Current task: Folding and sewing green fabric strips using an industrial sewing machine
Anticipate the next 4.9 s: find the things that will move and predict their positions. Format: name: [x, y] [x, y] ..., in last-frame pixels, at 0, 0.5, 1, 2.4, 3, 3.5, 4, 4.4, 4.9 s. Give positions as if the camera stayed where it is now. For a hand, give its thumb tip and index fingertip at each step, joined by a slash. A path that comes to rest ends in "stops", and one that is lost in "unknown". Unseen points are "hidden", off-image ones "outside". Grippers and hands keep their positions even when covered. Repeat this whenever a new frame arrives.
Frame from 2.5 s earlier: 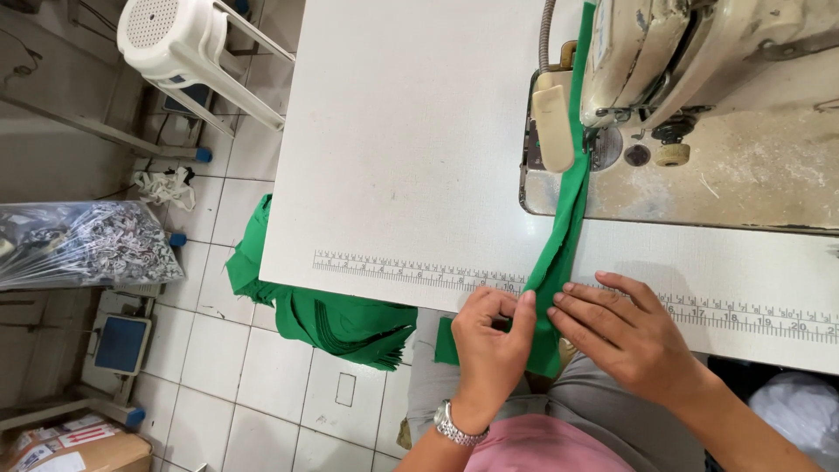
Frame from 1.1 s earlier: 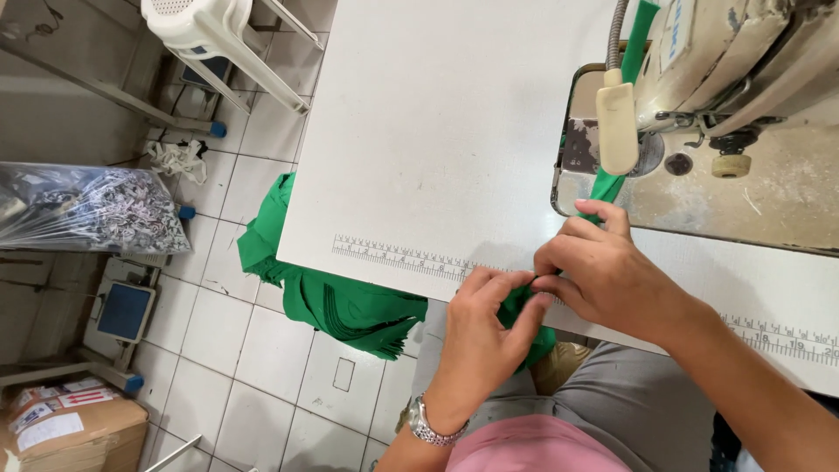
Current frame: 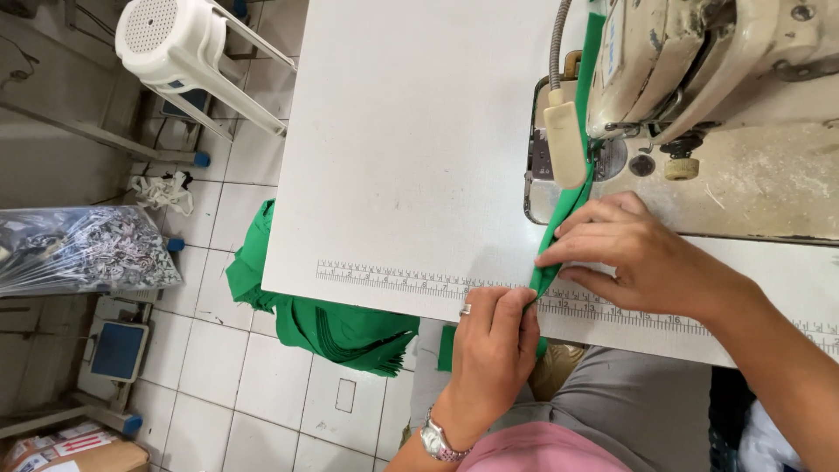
green fabric strip: [566, 207] [565, 214] [578, 194] [581, 178] [586, 181] [596, 194] [585, 225] stops
left hand: [529, 305]/[530, 293] [535, 307]/[535, 300] [552, 315]/[556, 315] [509, 290]/[512, 284] [529, 291]/[543, 287] [575, 286]/[581, 286] [575, 196]/[602, 190] [584, 188]/[583, 198] [587, 197]/[608, 205]
right hand: [563, 276]/[545, 267] [577, 243]/[568, 248] [587, 223]/[579, 221] [558, 229]/[554, 233] [577, 253]/[560, 240] [605, 302]/[600, 290] [587, 300]/[587, 302] [593, 296]/[590, 299] [601, 291]/[593, 302]

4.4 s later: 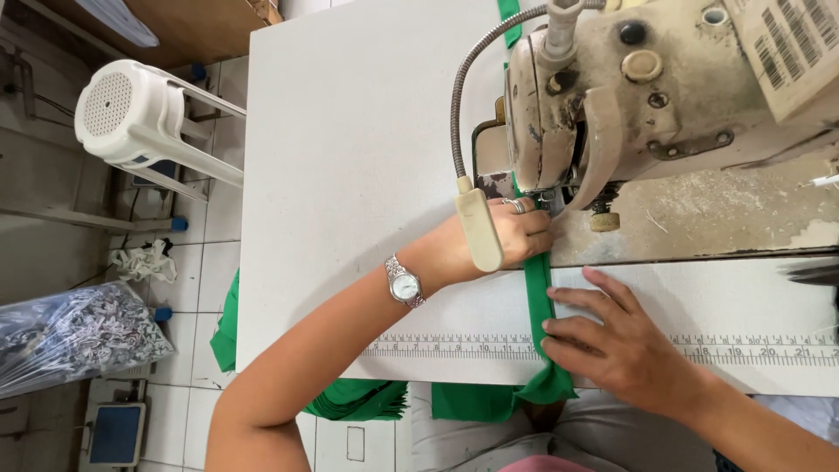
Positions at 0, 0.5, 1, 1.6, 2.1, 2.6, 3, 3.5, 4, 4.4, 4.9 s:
green fabric strip: [536, 269] [536, 266] [535, 266] [541, 283] [543, 291] [542, 279] [540, 277] [522, 207] [519, 187] [525, 203] [523, 203]
left hand: [530, 231]/[531, 241] [535, 239]/[556, 244] [527, 243]/[536, 248] [542, 252]/[558, 265] [556, 260]/[569, 272] [536, 238]/[552, 246] [542, 261]/[543, 241] [540, 244]/[545, 247] [536, 222]/[539, 229] [538, 257]/[533, 244] [539, 262]/[541, 244]
right hand: [554, 342]/[551, 347] [563, 333]/[556, 347] [551, 344]/[552, 349] [548, 350]/[550, 350] [553, 353]/[550, 351] [553, 349]/[553, 346] [554, 346]/[551, 344] [549, 348]/[541, 344] [546, 314]/[534, 315] stops

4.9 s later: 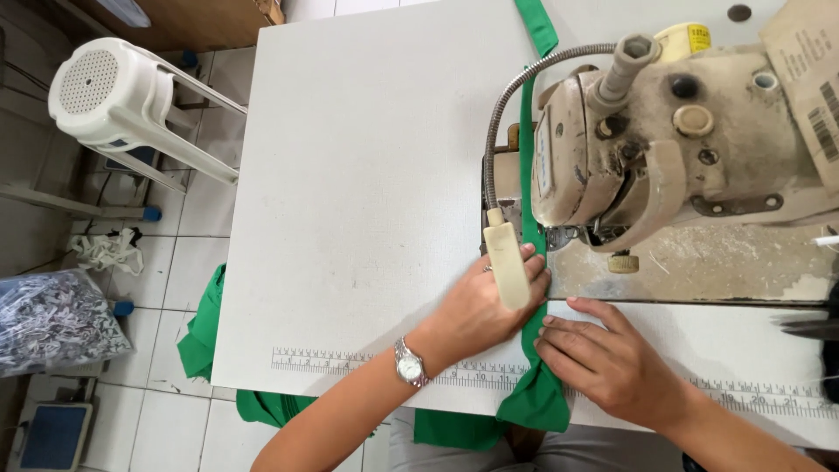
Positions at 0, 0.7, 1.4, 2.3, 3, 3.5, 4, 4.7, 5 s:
green fabric strip: [532, 233] [531, 221] [527, 198] [529, 238] [520, 332] [531, 319] [520, 315] [515, 316] [514, 311]
left hand: [544, 294]/[547, 276] [539, 276]/[542, 268] [541, 256]/[534, 243] [533, 267]/[507, 260] [497, 465]/[487, 459] [500, 457]/[507, 439] [468, 450]/[470, 450] [450, 444]/[450, 439] [452, 447]/[455, 439]
right hand: [553, 354]/[540, 346] [548, 309]/[542, 307] [557, 276]/[549, 277] [582, 310]/[576, 278] [555, 469]/[527, 448] [549, 461]/[526, 458] [492, 467]/[487, 464] [495, 463]/[479, 464] outside

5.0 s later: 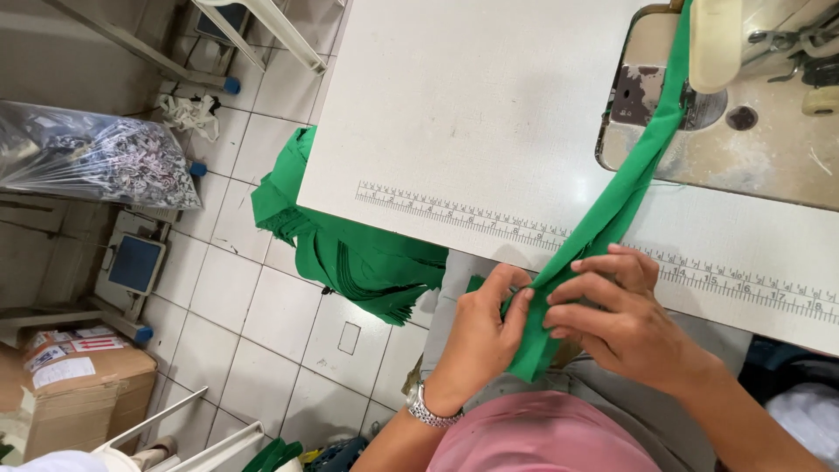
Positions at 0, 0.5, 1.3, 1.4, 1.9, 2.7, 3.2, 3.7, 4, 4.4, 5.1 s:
green fabric strip: [638, 168] [639, 168] [635, 164] [635, 163] [657, 135] [668, 133] [664, 141] [656, 145] [669, 141] [664, 143] [657, 144]
left hand: [526, 294]/[529, 289] [524, 287]/[521, 292] [519, 298]/[536, 283] [513, 304]/[538, 284] [536, 291]/[540, 280] [547, 285]/[560, 278] [553, 292]/[564, 290] [556, 295]/[567, 291] [556, 289]/[565, 285] [552, 287]/[560, 284] [549, 286]/[557, 284]
right hand: [558, 325]/[554, 324] [566, 313]/[561, 306] [546, 288]/[552, 285] [543, 288]/[557, 283] [640, 209]/[638, 196] [609, 253]/[604, 241] [634, 219]/[636, 197] [644, 189]/[642, 171] [625, 232]/[623, 218] [630, 220]/[632, 222] [654, 181]/[643, 176]

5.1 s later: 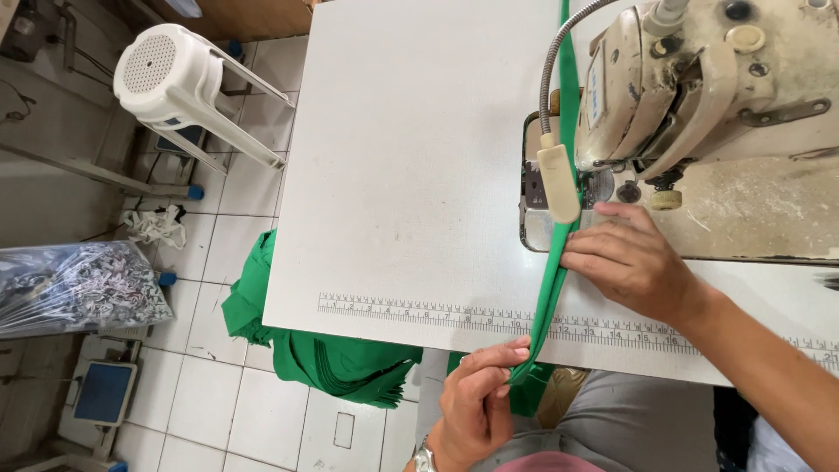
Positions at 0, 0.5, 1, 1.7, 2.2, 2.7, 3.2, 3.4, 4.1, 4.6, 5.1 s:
green fabric strip: [560, 236] [555, 239] [559, 235] [561, 237] [558, 235] [564, 234] [569, 226] [574, 221] [572, 215] [575, 213] [580, 221]
left hand: [496, 383]/[504, 378] [491, 383]/[497, 373] [489, 380]/[499, 376] [490, 376]/[499, 372] [492, 377]/[498, 370] [495, 377]/[501, 370] [494, 373]/[500, 367] [494, 373]/[500, 366] [474, 355]/[479, 347] [481, 362]/[487, 356] [509, 378]/[519, 372]
right hand: [570, 259]/[561, 257] [550, 290]/[539, 285] [545, 297]/[533, 298] [560, 298]/[550, 285] [558, 275]/[560, 270] [566, 267]/[545, 263] [561, 272]/[547, 255] [566, 266]/[550, 259] [561, 261]/[557, 267] [560, 276]/[561, 269] [587, 275]/[567, 268]

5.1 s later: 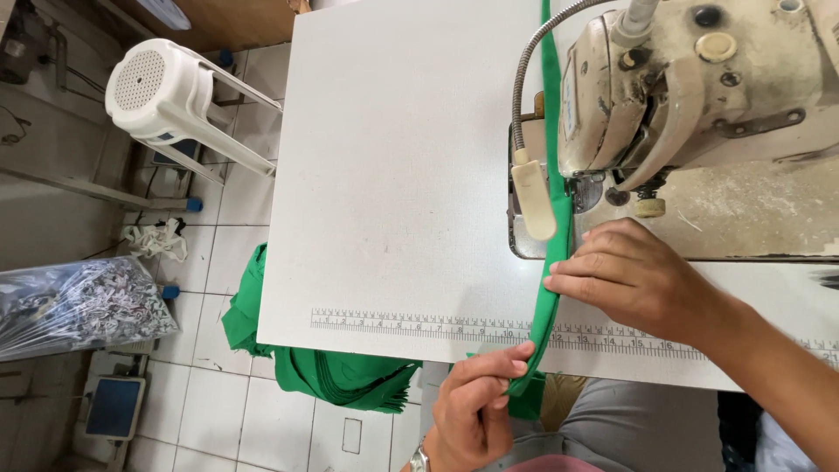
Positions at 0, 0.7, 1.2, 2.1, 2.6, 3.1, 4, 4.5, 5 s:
green fabric strip: [560, 233] [570, 236] [572, 240] [561, 196] [562, 185] [562, 193] [559, 182] [566, 237] [563, 204]
left hand: [492, 398]/[503, 391] [561, 250]/[563, 225] [574, 253]/[576, 221] [571, 240]/[577, 237] [568, 214]/[575, 213] [563, 240]/[564, 239] [568, 230]/[567, 230] [564, 214]/[571, 209] [553, 154]/[565, 121]
right hand: [570, 286]/[550, 280] [580, 310]/[568, 301] [585, 309]/[573, 300] [576, 316]/[564, 306] [571, 283]/[560, 278] [575, 277]/[567, 276] [582, 254]/[578, 251] [582, 225]/[573, 224] [582, 217]/[575, 219]

